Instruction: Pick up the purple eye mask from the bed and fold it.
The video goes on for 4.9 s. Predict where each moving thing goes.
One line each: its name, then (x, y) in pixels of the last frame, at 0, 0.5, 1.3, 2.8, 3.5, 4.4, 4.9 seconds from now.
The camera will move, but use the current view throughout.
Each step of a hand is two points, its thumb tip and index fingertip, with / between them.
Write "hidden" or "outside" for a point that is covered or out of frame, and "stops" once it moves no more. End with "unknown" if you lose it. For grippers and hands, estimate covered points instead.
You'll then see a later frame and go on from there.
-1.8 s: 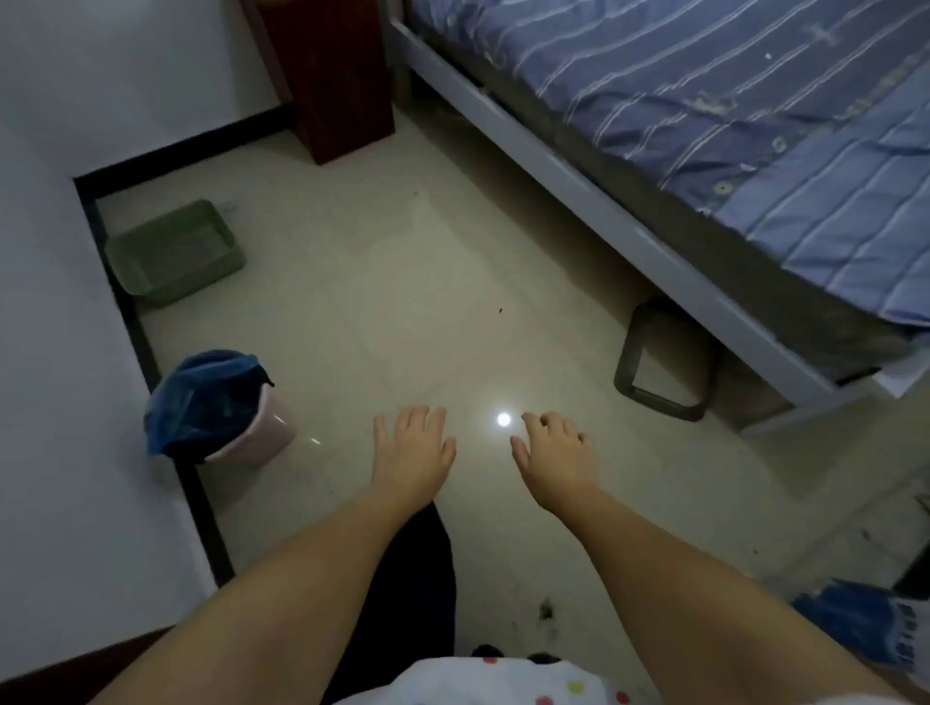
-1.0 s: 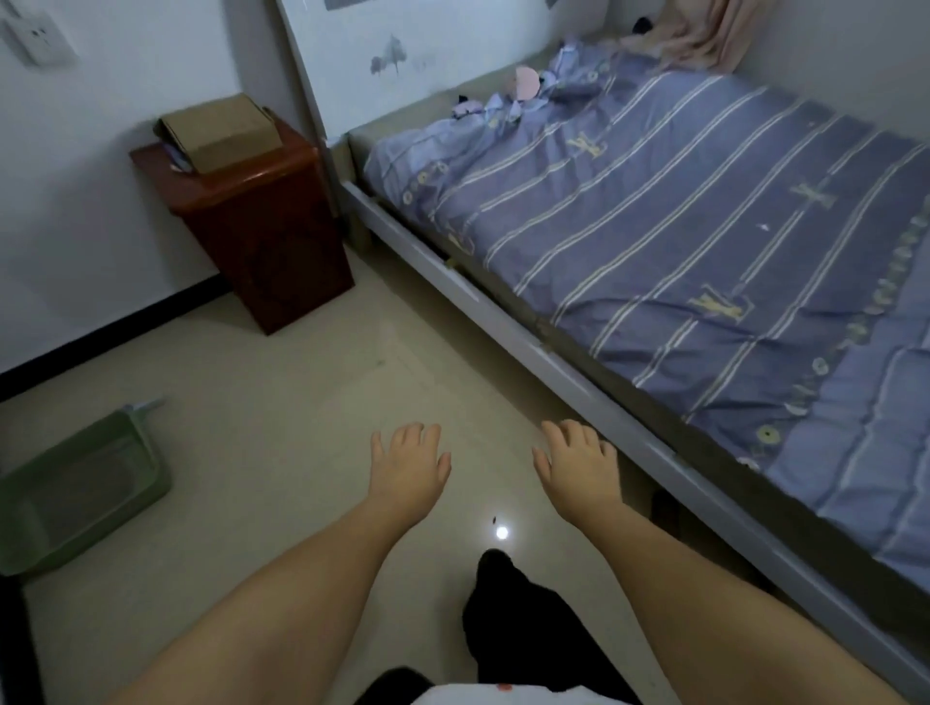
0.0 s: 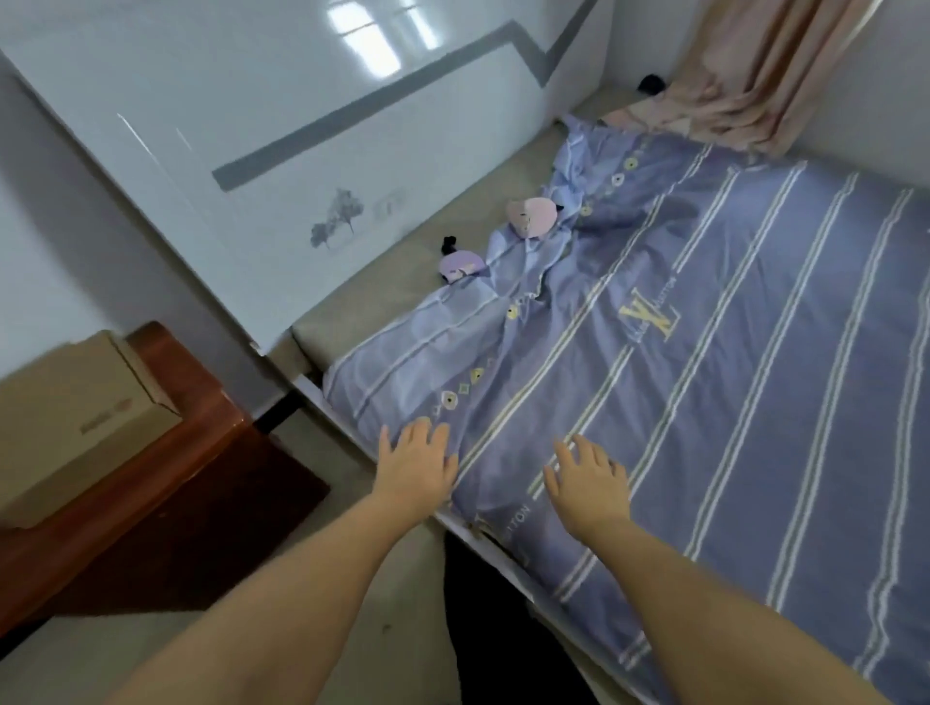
purple eye mask: (461, 265) (461, 265) (465, 262) (402, 220) (77, 461) (29, 327) (182, 313)
left hand: (453, 453)/(443, 423) (454, 287)/(445, 289) (465, 266)/(441, 276) (369, 288)/(381, 312) (49, 380)/(96, 392) (68, 459)/(76, 481) (187, 469)/(227, 436)
right hand: (548, 464)/(557, 437) (491, 307)/(495, 297) (485, 326)/(489, 315) (429, 173)/(415, 186) (68, 347)/(90, 211) (61, 300)/(54, 282) (147, 299)/(160, 281)

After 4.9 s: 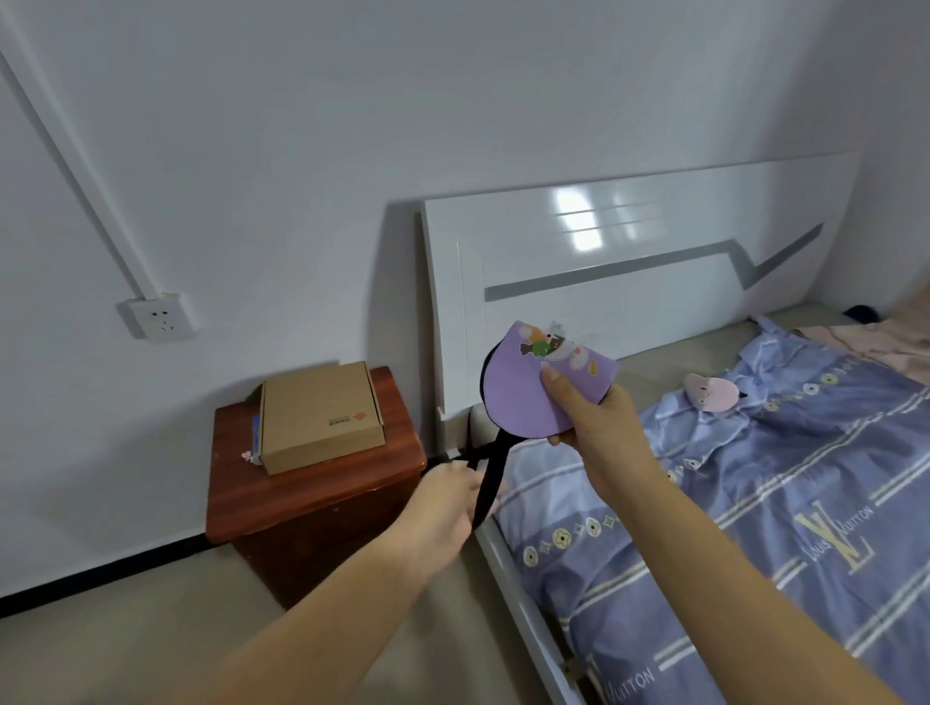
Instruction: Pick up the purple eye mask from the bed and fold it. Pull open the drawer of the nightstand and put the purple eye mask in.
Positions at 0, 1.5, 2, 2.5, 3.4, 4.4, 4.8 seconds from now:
purple eye mask: (542, 382) (556, 494) (471, 456) (369, 530) (394, 505) (408, 569) (307, 547)
wooden nightstand drawer: (328, 526) (328, 526) (328, 526) (328, 526) (343, 519) (355, 568) (364, 552)
left hand: (486, 475)/(502, 466) (503, 477)/(539, 475) (452, 446)/(487, 389) (355, 533)/(366, 529) (253, 547)/(242, 541) (246, 641)/(242, 611) (298, 568)/(296, 563)
right hand: (546, 371)/(540, 362) (491, 410)/(498, 420) (483, 418)/(466, 433) (380, 514)/(384, 529) (409, 494)/(412, 491) (429, 560)/(436, 546) (321, 531)/(321, 540)

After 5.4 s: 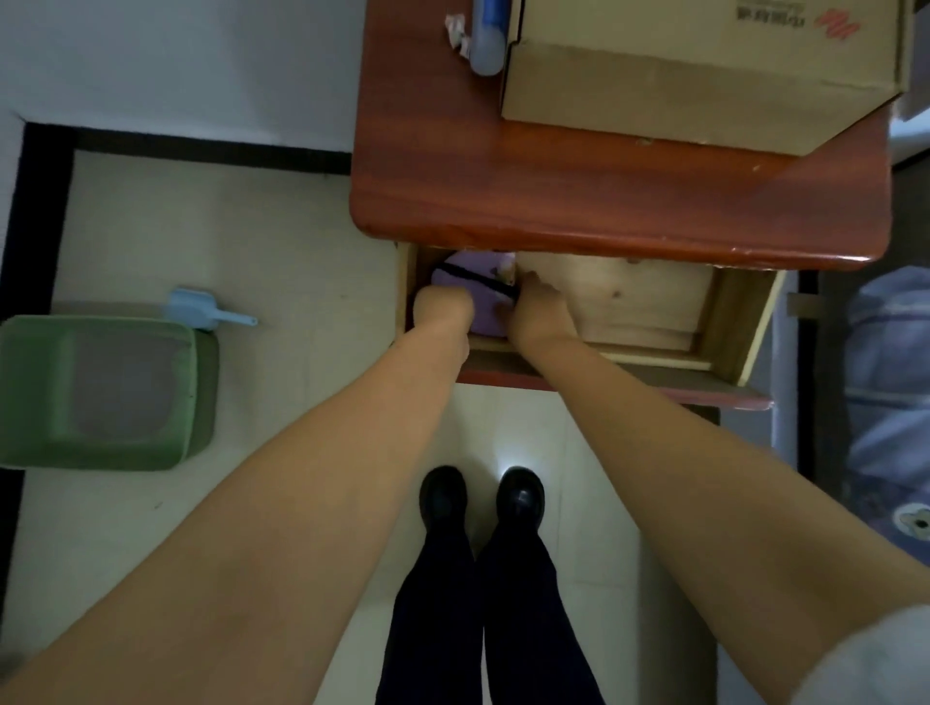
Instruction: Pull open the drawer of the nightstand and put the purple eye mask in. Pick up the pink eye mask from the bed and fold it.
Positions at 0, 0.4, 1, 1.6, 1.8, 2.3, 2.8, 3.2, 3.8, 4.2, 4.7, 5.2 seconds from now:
left hand: (442, 303)/(442, 302) (613, 334)/(602, 286) outside outside outside outside unknown
right hand: (504, 297)/(511, 289) (832, 339)/(871, 279) outside outside outside outside unknown

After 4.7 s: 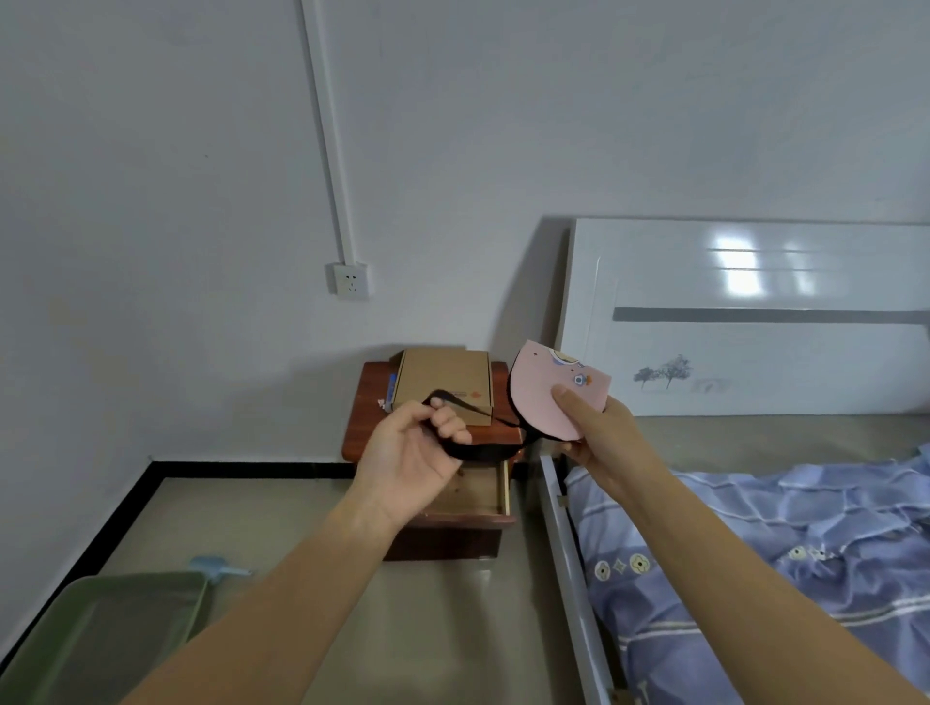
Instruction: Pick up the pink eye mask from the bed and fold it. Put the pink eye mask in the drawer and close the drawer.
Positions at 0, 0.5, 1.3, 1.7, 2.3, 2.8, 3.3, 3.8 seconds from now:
pink eye mask: (555, 391) (542, 397) (534, 533) (502, 488) (486, 433) (457, 494) (447, 492) (444, 487)
left hand: (446, 404)/(443, 404) (467, 435)/(468, 435) (503, 498)/(535, 478) (491, 476)/(521, 457) (443, 456)/(458, 454) (433, 495)/(436, 497) (427, 487)/(429, 492) (416, 498)/(421, 496)
right hand: (554, 390)/(548, 382) (545, 397)/(545, 384) (487, 430)/(475, 453) (508, 424)/(487, 445) (502, 417)/(492, 424) (475, 489)/(472, 496) (461, 494)/(461, 499) (471, 489)/(469, 497)

